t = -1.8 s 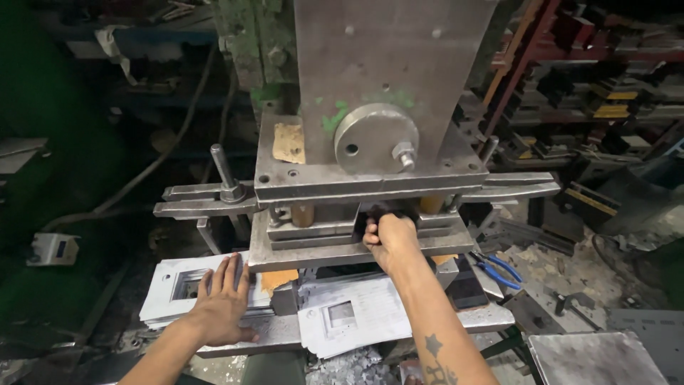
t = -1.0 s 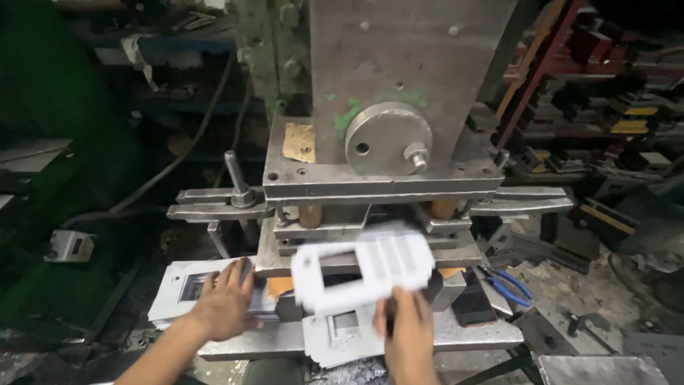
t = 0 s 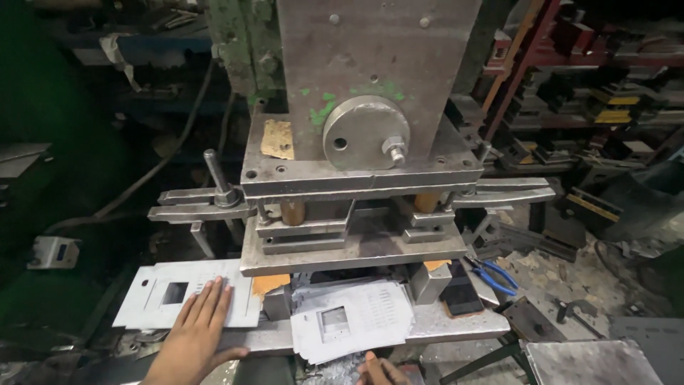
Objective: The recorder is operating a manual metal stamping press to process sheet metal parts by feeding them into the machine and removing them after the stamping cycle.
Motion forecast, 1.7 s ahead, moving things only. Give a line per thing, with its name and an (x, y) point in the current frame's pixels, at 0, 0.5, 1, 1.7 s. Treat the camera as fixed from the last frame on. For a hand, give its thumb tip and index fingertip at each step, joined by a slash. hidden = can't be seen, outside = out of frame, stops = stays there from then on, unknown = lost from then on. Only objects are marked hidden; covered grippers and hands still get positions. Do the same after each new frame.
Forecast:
slotted sheet metal plate: (190, 294) (177, 324) (197, 317) (202, 311)
left hand: (253, 352)/(227, 288) (183, 332)/(198, 310) (222, 338)/(229, 314) (214, 353)/(224, 318)
right hand: (370, 355)/(361, 370) (329, 365)/(320, 376) (293, 369)/(288, 362) (253, 345)/(253, 340)

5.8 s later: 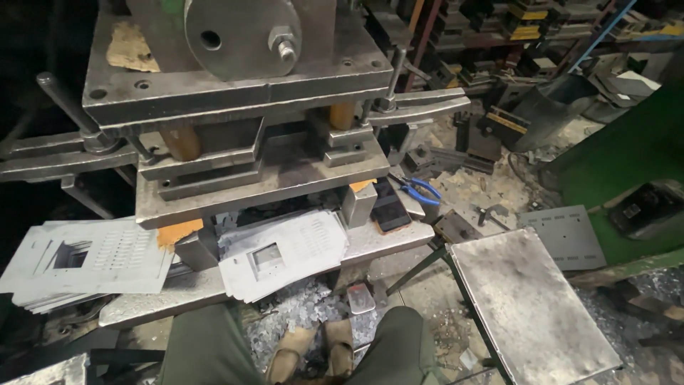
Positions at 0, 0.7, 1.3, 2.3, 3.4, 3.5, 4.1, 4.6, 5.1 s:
slotted sheet metal plate: (91, 257) (96, 255) outside (257, 141) (262, 139) (265, 137) (258, 140) (257, 140) (251, 138)
left hand: (314, 372)/(304, 371) (37, 272)/(93, 282) (2, 285)/(30, 277) (149, 235)/(175, 231) (162, 236)/(150, 213) stops
right hand: (643, 318)/(658, 203) (373, 326)/(369, 289) (323, 327)/(315, 305) (288, 158)/(279, 152) (296, 155)/(291, 154) (296, 155)/(290, 153) (293, 157)/(289, 157) (291, 155)/(288, 157) (292, 153)/(285, 149)

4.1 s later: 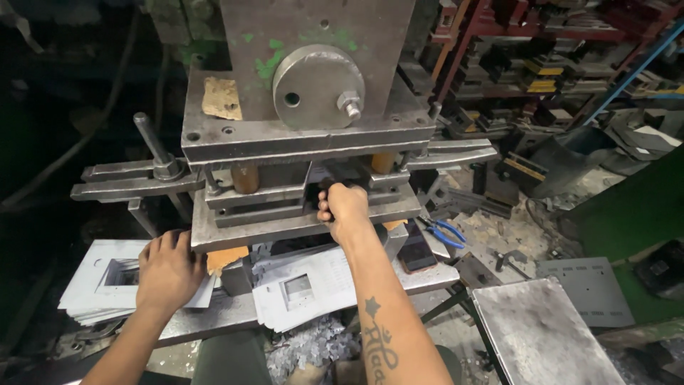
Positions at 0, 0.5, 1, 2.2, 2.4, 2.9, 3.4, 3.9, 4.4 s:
slotted sheet metal plate: (322, 179) (317, 179) (313, 177) (310, 286) stops
slotted sheet metal plate: (136, 276) (136, 276) (136, 276) (158, 340) (216, 339) (327, 192) (322, 180) stops
left hand: (199, 257)/(189, 234) (198, 256)/(189, 236) (198, 256)/(190, 237) (189, 278)/(170, 280) (181, 255)/(178, 240) (200, 256)/(198, 236) stops
right hand: (330, 191)/(326, 191) (328, 189)/(325, 191) (330, 188)/(324, 184) (234, 326)/(226, 327) (297, 319)/(293, 320) (384, 208)/(383, 212) (331, 192)/(326, 190) stops

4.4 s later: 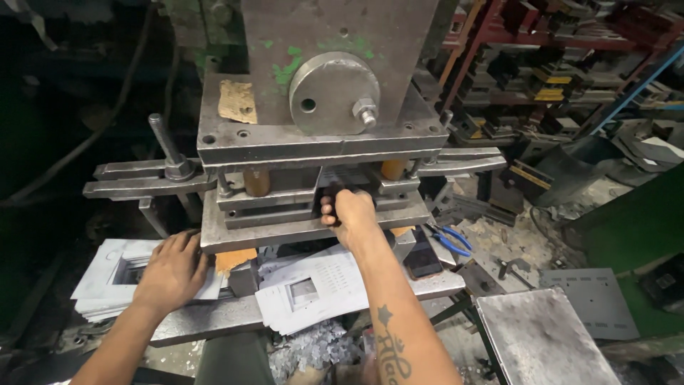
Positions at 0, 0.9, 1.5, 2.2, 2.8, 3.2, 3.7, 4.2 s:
slotted sheet metal plate: (329, 183) (327, 185) (311, 210) (305, 288) stops
slotted sheet metal plate: (144, 273) (144, 273) (144, 273) (153, 296) (278, 319) (311, 202) (323, 185) (325, 182)
left hand: (205, 257)/(202, 238) (206, 256)/(204, 236) (203, 258)/(201, 235) (221, 287)/(199, 258) (200, 264)/(186, 237) stops
right hand: (339, 199)/(329, 194) (338, 202)/(329, 194) (342, 233)/(337, 236) (269, 351)/(267, 344) (360, 320)/(356, 320) (383, 217)/(371, 214) (333, 199)/(320, 204) (345, 193)/(337, 184)

